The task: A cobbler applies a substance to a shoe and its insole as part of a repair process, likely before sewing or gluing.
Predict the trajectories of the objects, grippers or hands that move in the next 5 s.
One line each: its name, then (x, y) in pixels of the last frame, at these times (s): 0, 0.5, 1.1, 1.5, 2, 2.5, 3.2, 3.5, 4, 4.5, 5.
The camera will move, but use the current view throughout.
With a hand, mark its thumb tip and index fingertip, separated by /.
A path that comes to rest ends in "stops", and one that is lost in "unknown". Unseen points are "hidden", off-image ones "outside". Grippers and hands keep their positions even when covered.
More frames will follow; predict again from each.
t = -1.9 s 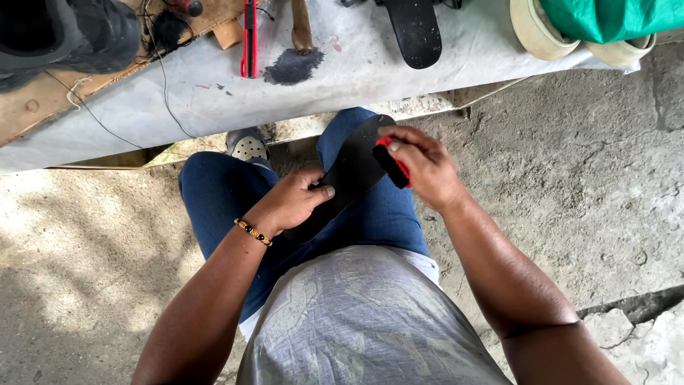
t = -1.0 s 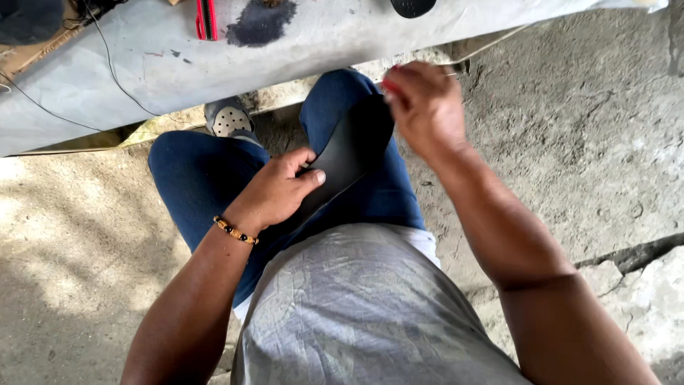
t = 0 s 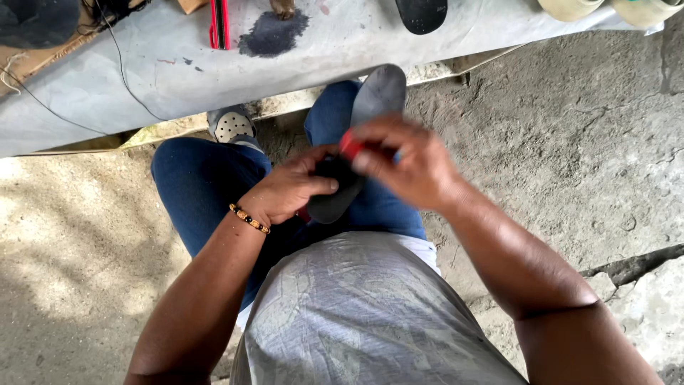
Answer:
black insole: (361, 134) (349, 178) (282, 170) (233, 116) (205, 130) (133, 170) (218, 184) (186, 185) (73, 188) (162, 156) (251, 79)
small red brush with black bristles: (358, 150) (393, 108) (384, 94) (301, 196) (245, 202) (187, 207) hidden hidden hidden (244, 194) (339, 137)
left hand: (342, 185)/(351, 152) (317, 201)/(329, 176) (231, 213)/(242, 202) (176, 188)/(186, 166) (161, 202)/(170, 177) (110, 246)/(113, 215) (196, 249)/(201, 222) (171, 250)/(176, 224) (80, 273)/(78, 243) (160, 225)/(159, 198) (240, 169)/(232, 139)
right hand: (347, 157)/(347, 134) (391, 109)/(388, 98) (381, 99)/(377, 84) (291, 193)/(285, 186) (225, 207)/(229, 201) (209, 218)/(186, 217) (244, 182)/(235, 160) (225, 182)/(220, 167) (217, 154)/(226, 150) (248, 198)/(238, 185) (341, 131)/(338, 112)

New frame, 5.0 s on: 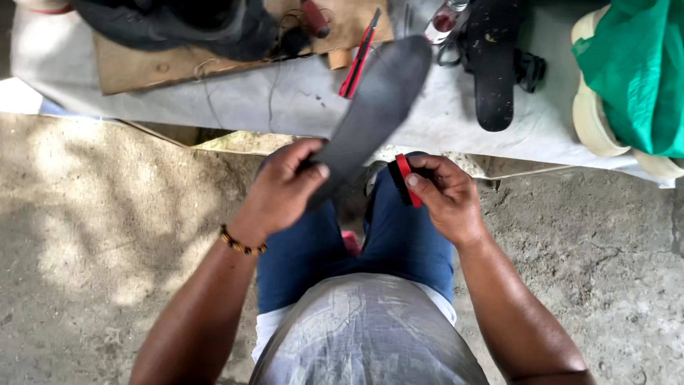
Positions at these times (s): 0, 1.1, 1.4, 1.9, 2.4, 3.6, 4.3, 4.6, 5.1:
black insole: (369, 115) outside (383, 37) stops
black insole with dirt specks: (494, 59) (494, 59) (494, 59) (500, 45) (424, 176) (403, 200) stops
small red brush with black bristles: (405, 180) (407, 177) (406, 175) (412, 191) (431, 234) (459, 178) (471, 151) (475, 162) (451, 161)
left hand: (333, 173)/(331, 152) (351, 20)/outside (447, 72)/(457, 48) (495, 84)/(501, 21) (396, 172)/(405, 171) (390, 194)/(389, 188) (385, 196)/(385, 193) (381, 197)/(381, 192) (394, 188)/(395, 186)
right hand: (409, 175)/(410, 161) (413, 170)/(408, 161) (406, 168)/(405, 159) (412, 174)/(411, 168) (441, 244)/(430, 223) (459, 177)/(459, 164) (472, 157)/(475, 145) (476, 167)/(482, 156) (452, 169)/(457, 155)

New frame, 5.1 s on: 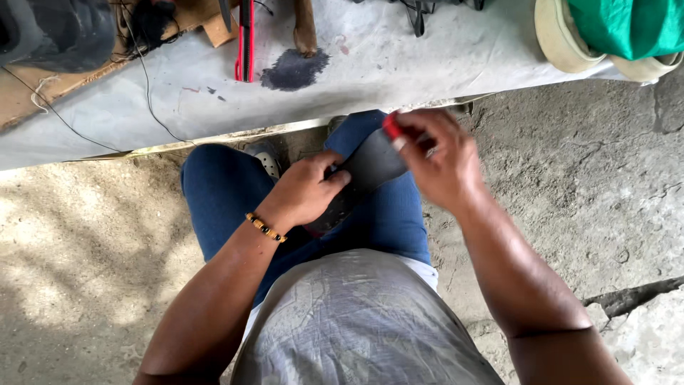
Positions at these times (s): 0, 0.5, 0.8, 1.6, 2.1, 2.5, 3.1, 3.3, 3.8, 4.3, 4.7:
black insole with dirt specks: (361, 176) (387, 166) (364, 191) (349, 196) (319, 143) (317, 138) (266, 151) (261, 155) (277, 138) (283, 144) (307, 148)
small red brush with black bristles: (397, 130) (340, 213) (376, 174) (410, 136) (348, 180) (376, 136) (365, 185) (364, 127) (393, 230) (431, 155) (385, 158)
left hand: (342, 172)/(345, 166) (355, 172)/(357, 174) (353, 174)/(354, 178) (318, 198)/(316, 206) (272, 169)/(272, 179) (293, 179)/(290, 174) (295, 199)/(295, 189) (292, 202)/(292, 190) (318, 180)/(314, 173) (331, 182)/(322, 182) (342, 167)/(340, 171)
right hand: (400, 139)/(402, 122) (342, 223)/(335, 212) (376, 181)/(375, 162) (411, 144)/(419, 127) (348, 190)/(348, 187) (377, 135)/(379, 122) (370, 195)/(366, 186) (362, 138)/(364, 133) (395, 241)/(389, 231) (432, 163)/(436, 149) (383, 165)/(381, 148)

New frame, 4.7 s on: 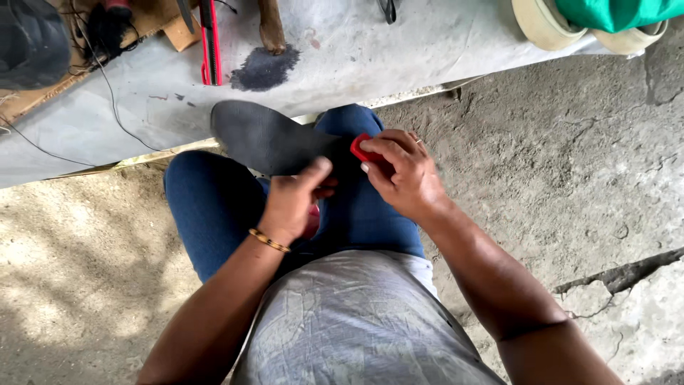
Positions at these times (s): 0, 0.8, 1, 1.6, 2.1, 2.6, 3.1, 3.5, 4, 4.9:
black insole with dirt specks: (289, 144) (305, 162) (320, 163) (366, 195) (375, 214) (372, 199) (286, 187) (276, 190) stops
small red brush with black bristles: (367, 150) (366, 162) (419, 120) (390, 138) (349, 161) (408, 93) (331, 111) (393, 124) (385, 124) (349, 172)
left hand: (326, 161)/(325, 166) (320, 162)/(336, 175) (320, 165)/(333, 177) (366, 203)/(360, 204) (373, 219)/(363, 224) (368, 212)/(361, 217) (288, 202)/(298, 174) (277, 202)/(286, 177) (269, 204)/(276, 181) (277, 211)/(282, 184)
right hand: (366, 157)/(362, 139) (372, 158)/(374, 140) (419, 124)/(422, 111) (394, 145)/(393, 128) (352, 167)/(345, 158) (411, 104)/(412, 87) (332, 118)/(331, 109) (390, 114)/(393, 107) (389, 132)/(390, 119) (348, 179)/(343, 168)

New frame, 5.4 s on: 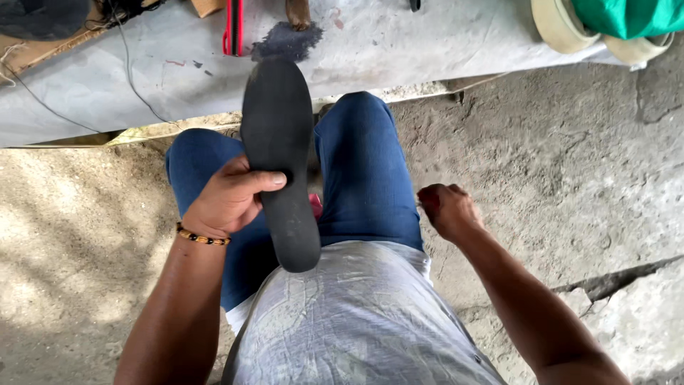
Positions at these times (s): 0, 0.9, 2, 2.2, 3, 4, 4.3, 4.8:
black insole with dirt specks: (282, 163) (207, 133) (269, 168) (287, 153) (290, 150) (299, 187) (298, 186) (290, 137)
small red brush with black bristles: (429, 199) hidden (298, 125) (298, 136) (354, 32) (299, 152) (302, 146) (295, 104)
left hand: (284, 180)/(291, 161) (197, 137)/(203, 126) (269, 140)/(276, 118) (275, 140)/(277, 114) (270, 134)/(300, 148) (299, 142)/(314, 126) (291, 136)/(311, 144) (271, 122)/(281, 113)
right hand: (420, 203)/(423, 192) (214, 220)/(216, 203) (303, 138)/(304, 115) (301, 164)/(295, 128) (351, 61)/(365, 33) (296, 169)/(292, 143) (299, 162)/(291, 140) (318, 113)/(304, 107)

